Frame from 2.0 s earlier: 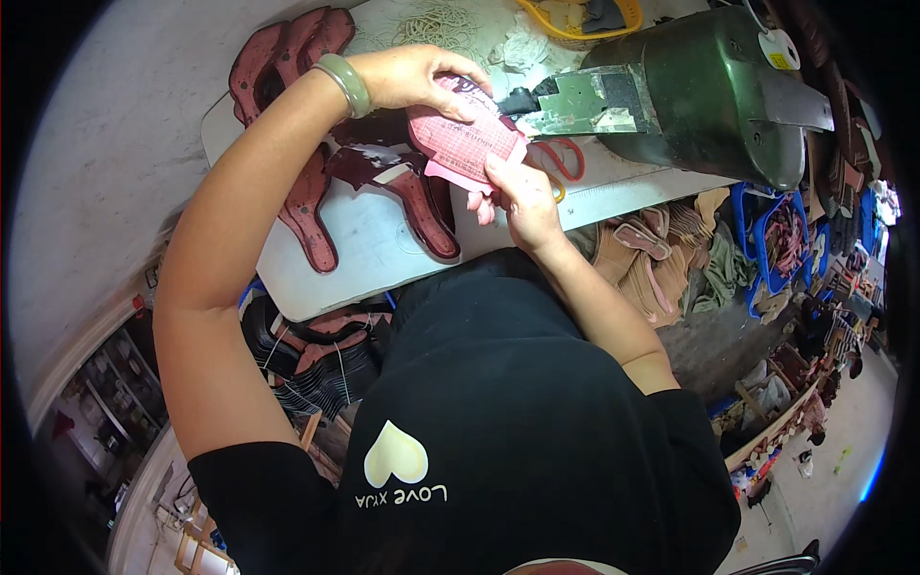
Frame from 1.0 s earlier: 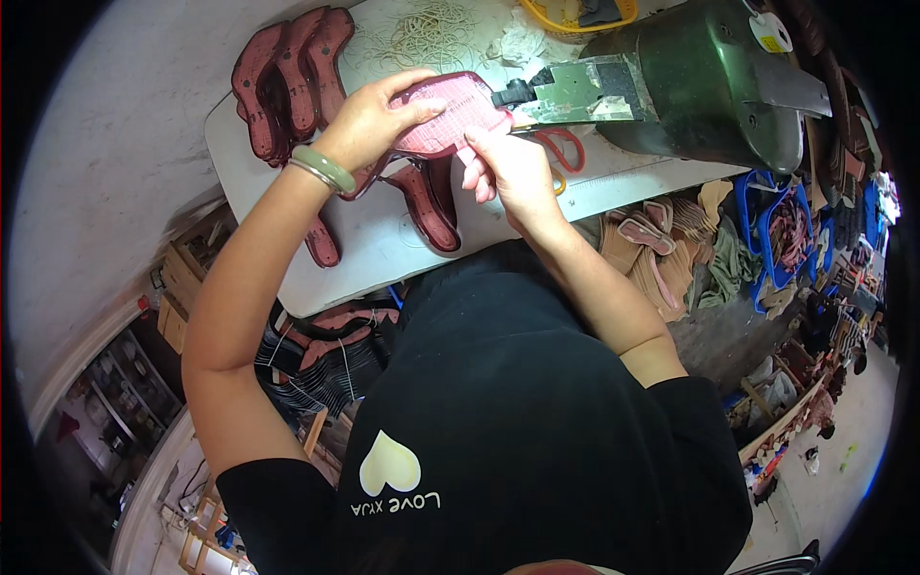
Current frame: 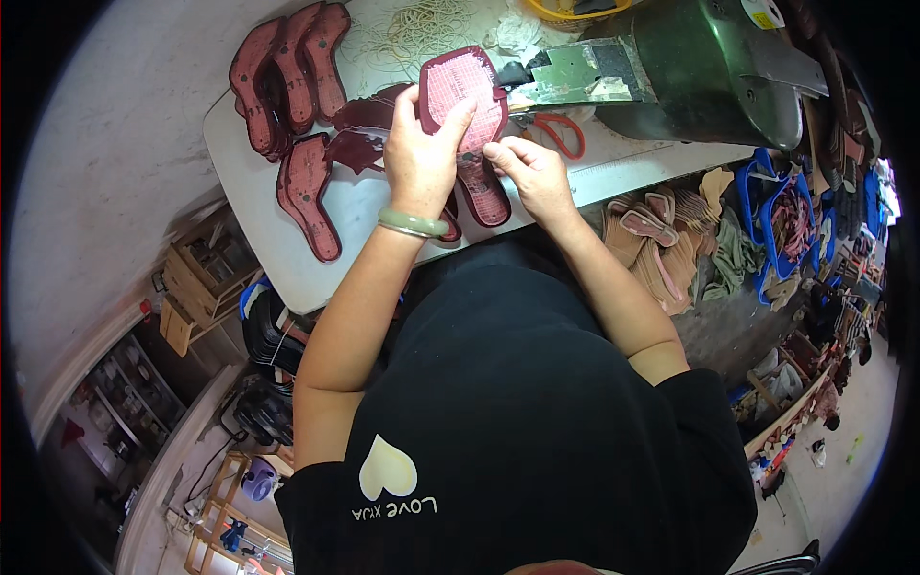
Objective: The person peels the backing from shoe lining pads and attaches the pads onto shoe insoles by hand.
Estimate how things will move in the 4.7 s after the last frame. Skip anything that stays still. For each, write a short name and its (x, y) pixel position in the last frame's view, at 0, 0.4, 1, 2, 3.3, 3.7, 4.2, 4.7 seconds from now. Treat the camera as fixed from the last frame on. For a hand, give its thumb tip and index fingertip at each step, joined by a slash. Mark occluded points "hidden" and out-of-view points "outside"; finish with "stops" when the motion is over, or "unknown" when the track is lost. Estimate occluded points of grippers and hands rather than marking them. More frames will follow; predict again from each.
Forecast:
maroon insole with pink underside: (464, 126) (452, 142) (325, 203) (320, 189) stops
maroon insole with pink underside: (362, 149) (362, 149) (362, 149) (406, 159) (458, 138) (457, 131) (456, 145) (462, 121)
left hand: (471, 105)/(435, 91) (431, 110)/(418, 98) (317, 194)/(297, 186) (346, 188)/(383, 165) (470, 125)/(461, 85) (456, 109)/(441, 95) (465, 116)/(448, 103) (474, 115)/(465, 76)
right hand: (487, 153)/(484, 159) (475, 162)/(470, 162) (423, 195)/(417, 200) (428, 243)/(414, 210) (496, 174)/(479, 196) (497, 173)/(476, 188) (493, 177)/(467, 186) (495, 159)/(473, 172)

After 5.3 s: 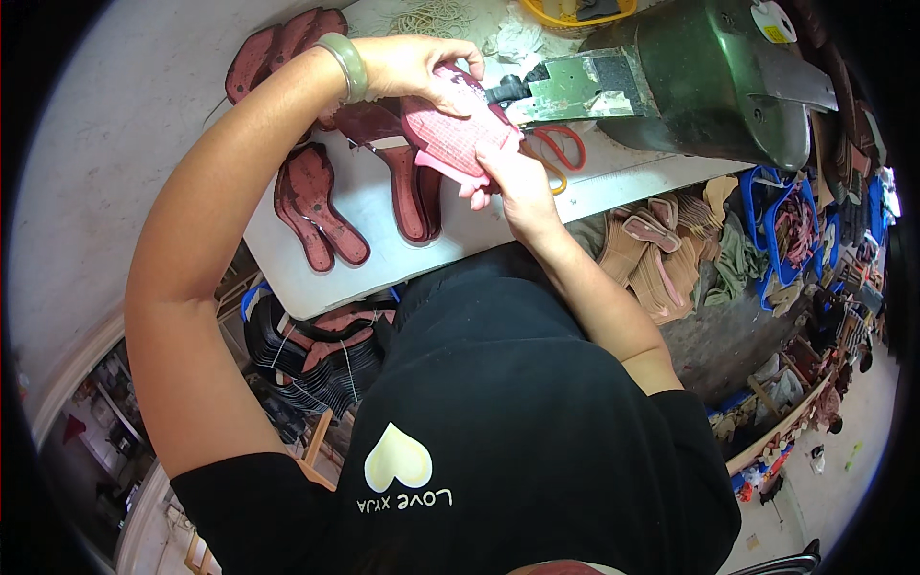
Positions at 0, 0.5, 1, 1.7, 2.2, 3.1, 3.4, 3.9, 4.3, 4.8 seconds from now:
maroon insole with pink underside: (451, 126) (431, 122) (425, 130) (465, 162) (459, 156) (432, 312) (418, 322) (360, 298) (332, 345) (334, 260)
left hand: (467, 114)/(470, 83) (446, 117)/(453, 103) (437, 112)/(433, 87) (462, 142)/(438, 115) (459, 121)/(429, 103) (403, 240)/(406, 195) (403, 237)/(423, 233) (442, 255)/(380, 206) (370, 280)/(432, 277) (384, 258)/(358, 222)
right hand: (484, 150)/(465, 165) (487, 130)/(473, 154) (470, 138)/(462, 166) (479, 179)/(485, 186) (479, 165)/(475, 172) (493, 220)/(473, 214) (488, 220)/(472, 221) (472, 185)/(439, 184) (432, 194)/(417, 181) (453, 192)/(438, 189)

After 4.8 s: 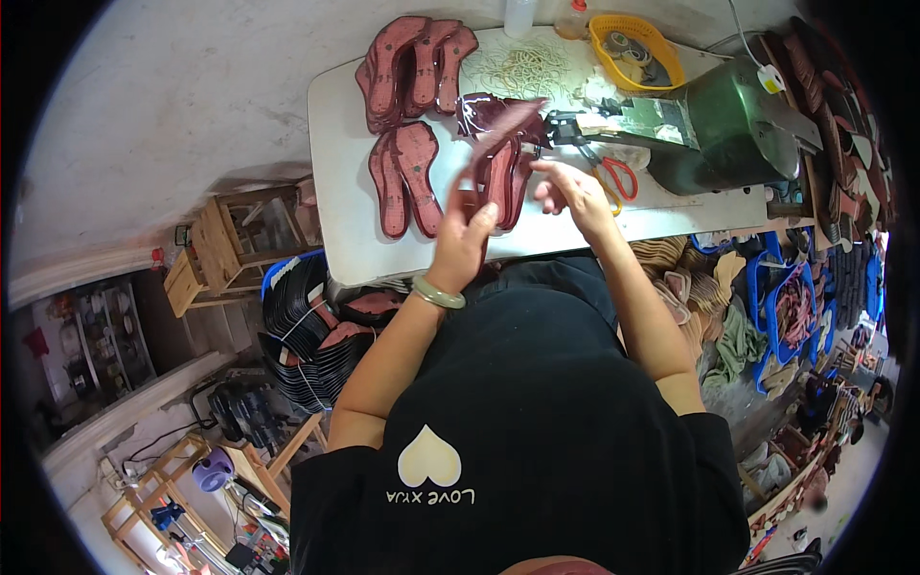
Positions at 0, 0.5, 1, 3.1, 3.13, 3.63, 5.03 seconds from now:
maroon insole with pink underside: (492, 151) (406, 171) stops
maroon insole with pink underside: (496, 155) (496, 155) (509, 155) (535, 154) (540, 152) (562, 150) (575, 122)
maroon insole with pink underside: hidden (519, 161) (529, 165) hidden hidden hidden (565, 192)
left hand: (490, 204)/(469, 173) (422, 202)/(408, 168) (530, 190)/(495, 172) (469, 198)/(487, 178) (451, 179)/(477, 161) (512, 158)/(535, 167) (577, 122)/(584, 99)
right hand: (554, 171)/(536, 171) (538, 211)/(532, 208) (530, 187)/(533, 173) (540, 172)/(526, 161) (546, 172)/(531, 160) (550, 184)/(547, 160) (588, 158)/(571, 167)

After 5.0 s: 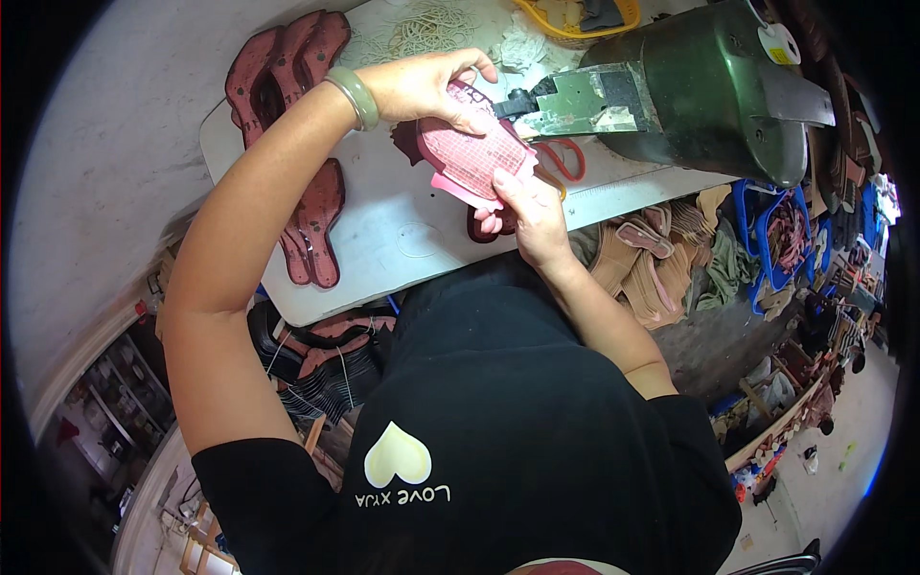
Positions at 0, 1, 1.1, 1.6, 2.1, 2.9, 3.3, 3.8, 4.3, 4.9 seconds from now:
maroon insole with pink underside: (466, 151) (436, 138) (436, 139) (445, 166) (473, 162) (418, 214) (415, 219) (305, 219) (313, 222) (313, 222)
maroon insole with pink underside: (482, 227) (482, 227) (482, 227) (482, 227) (482, 227) (482, 227) (482, 227) (470, 170) (392, 204) (434, 224)
left hand: (480, 129)/(492, 84) (443, 123)/(441, 97) (442, 122)/(437, 97) (452, 147)/(439, 122) (474, 151)/(440, 122) (415, 210)/(392, 173) (430, 245)/(365, 211) (346, 223)/(298, 202) (364, 226)/(399, 210) (380, 229)/(414, 224)
right hand: (503, 174)/(484, 187) (478, 156)/(468, 182) (478, 153)/(468, 180) (490, 150)/(490, 171) (490, 193)/(490, 203) (454, 190)/(439, 183) (432, 189)/(417, 194) (473, 200)/(491, 155) (444, 256)/(425, 222) (444, 275)/(445, 274)

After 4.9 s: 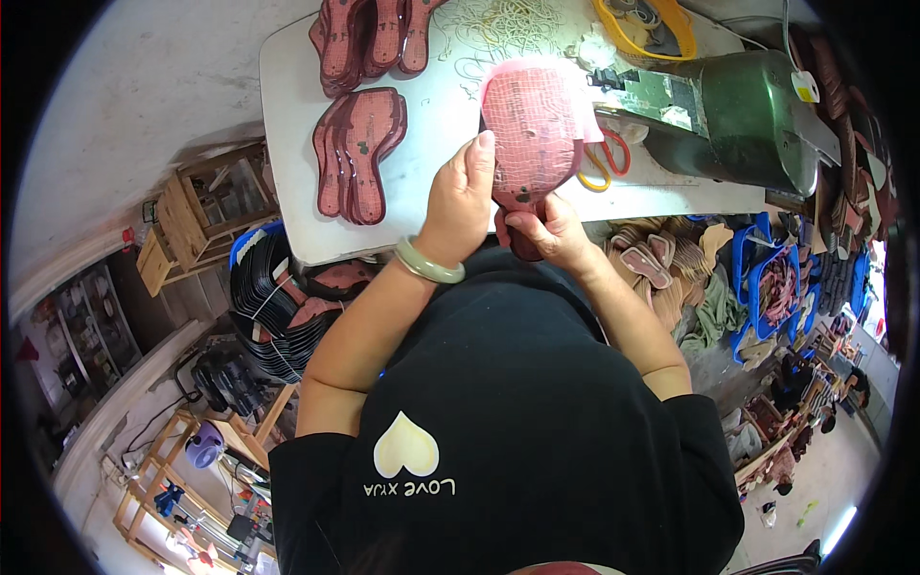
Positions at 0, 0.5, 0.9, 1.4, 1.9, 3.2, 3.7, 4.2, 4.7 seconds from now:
maroon insole with pink underside: (533, 147) (492, 140) (518, 161) (519, 174) (548, 153) (644, 221) (640, 206) (616, 223) (564, 173)
left hand: (484, 135)/(506, 148) (483, 168)/(495, 142) (495, 189)/(507, 168) (494, 199)/(508, 180) (529, 185)/(537, 169) (589, 195)/(587, 195) (600, 190)/(584, 209) (545, 180)/(556, 159) (534, 155)/(548, 122)
right hand: (509, 214)/(506, 217) (561, 160)/(542, 138) (558, 126)/(550, 116) (618, 180)/(618, 178) (597, 160)/(585, 148) (637, 187)/(651, 164) (608, 191)/(604, 182) (616, 184)/(598, 167) (566, 200)/(552, 221)

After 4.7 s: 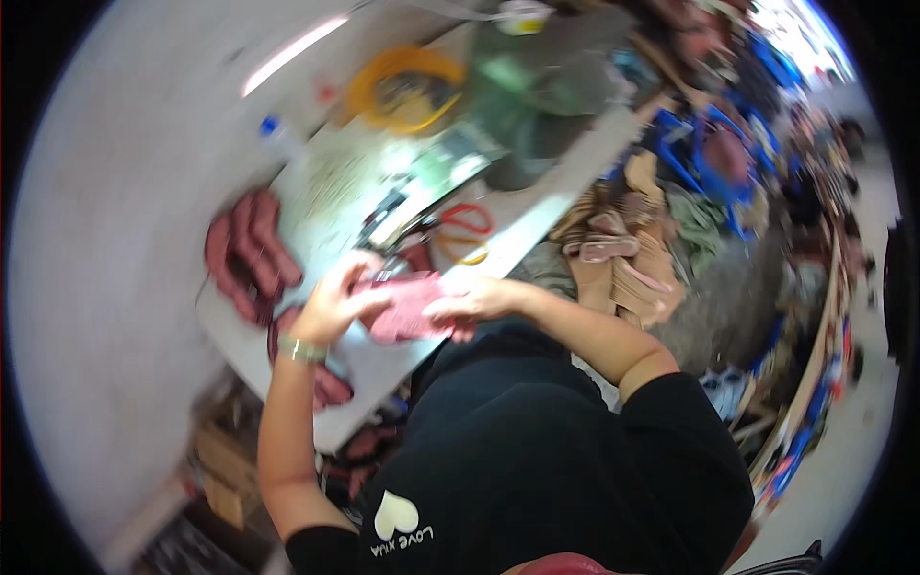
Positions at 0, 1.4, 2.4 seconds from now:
maroon insole with pink underside: (402, 306) (365, 245) (370, 267)
left hand: (386, 301)/(380, 267) (366, 233)/(367, 220) (368, 248)/(355, 235)
right hand: (430, 312)/(442, 327) (394, 233)/(401, 255) (395, 250)/(403, 267)

